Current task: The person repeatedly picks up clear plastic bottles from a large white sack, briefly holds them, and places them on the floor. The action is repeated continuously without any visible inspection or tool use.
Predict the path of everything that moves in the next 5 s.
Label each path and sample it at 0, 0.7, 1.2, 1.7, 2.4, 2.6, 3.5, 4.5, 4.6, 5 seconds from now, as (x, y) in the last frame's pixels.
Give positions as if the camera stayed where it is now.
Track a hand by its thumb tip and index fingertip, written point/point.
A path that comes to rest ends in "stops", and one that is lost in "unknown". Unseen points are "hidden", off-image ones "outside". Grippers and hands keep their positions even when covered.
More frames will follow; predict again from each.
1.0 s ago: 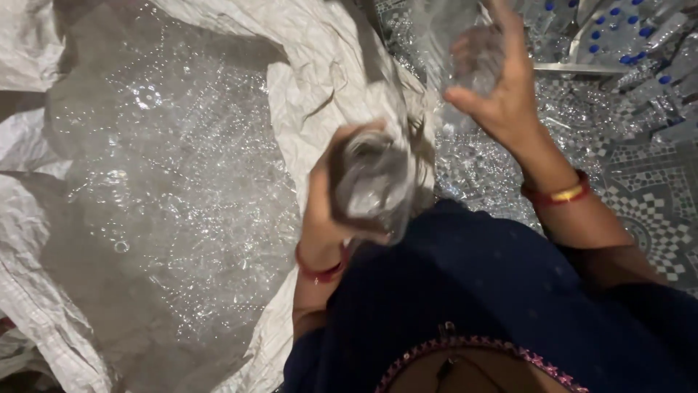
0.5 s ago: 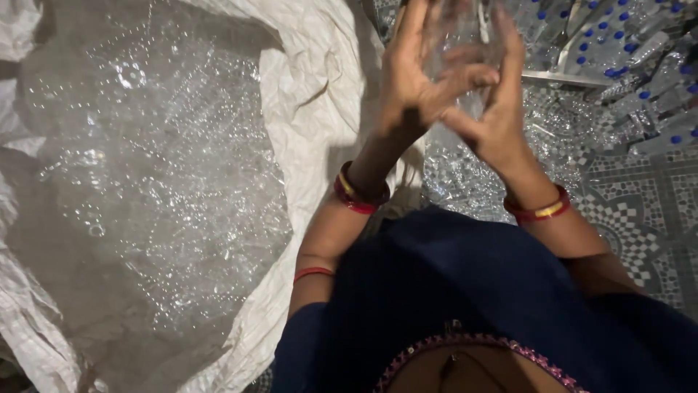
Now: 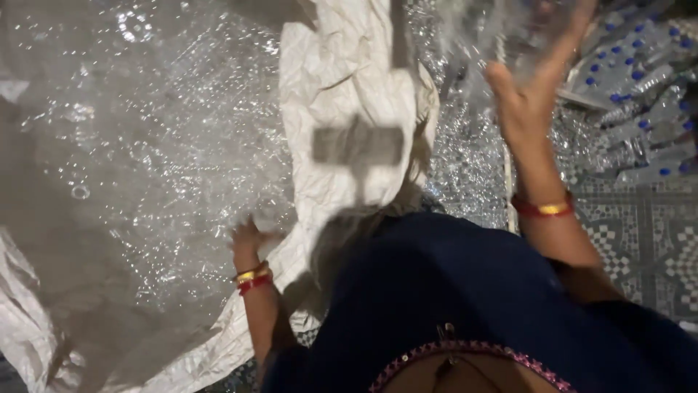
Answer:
large bunch of clear plastic bottles: hidden hidden hidden hidden (231, 194) (229, 194) (511, 101) (582, 57) (592, 42) (569, 30)
left hand: (277, 229)/(245, 207) (276, 229)/(237, 243) (276, 240)/(253, 249) (289, 249)/(272, 261) (259, 266)/(250, 261) (246, 283)/(239, 267) (437, 221)/(453, 147) (537, 158)/(555, 92) (543, 137)/(560, 76) (551, 109)/(542, 30)
right hand: (487, 73)/(578, 16) (345, 168)/(346, 144) (201, 89)/(194, 71) unknown

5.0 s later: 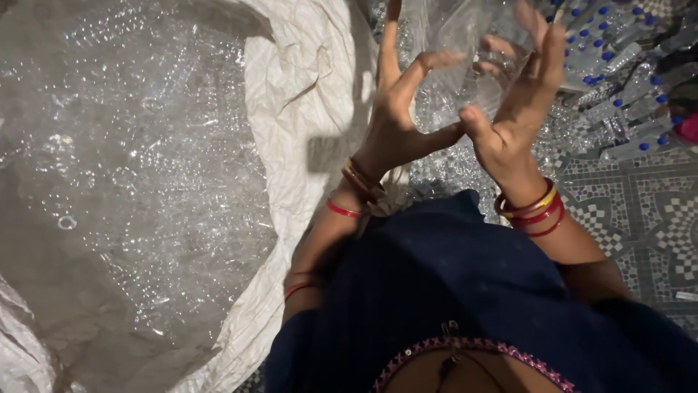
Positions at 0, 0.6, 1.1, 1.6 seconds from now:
large bunch of clear plastic bottles: (485, 52) (454, 54) hidden hidden
left hand: (480, 129)/(460, 54) (251, 208)/(213, 202) (252, 235)/(252, 241) (243, 316)/(219, 305)
right hand: (465, 118)/(556, 42) (442, 78)/(501, 25) (507, 123)/(534, 94) (160, 212)/(147, 220)

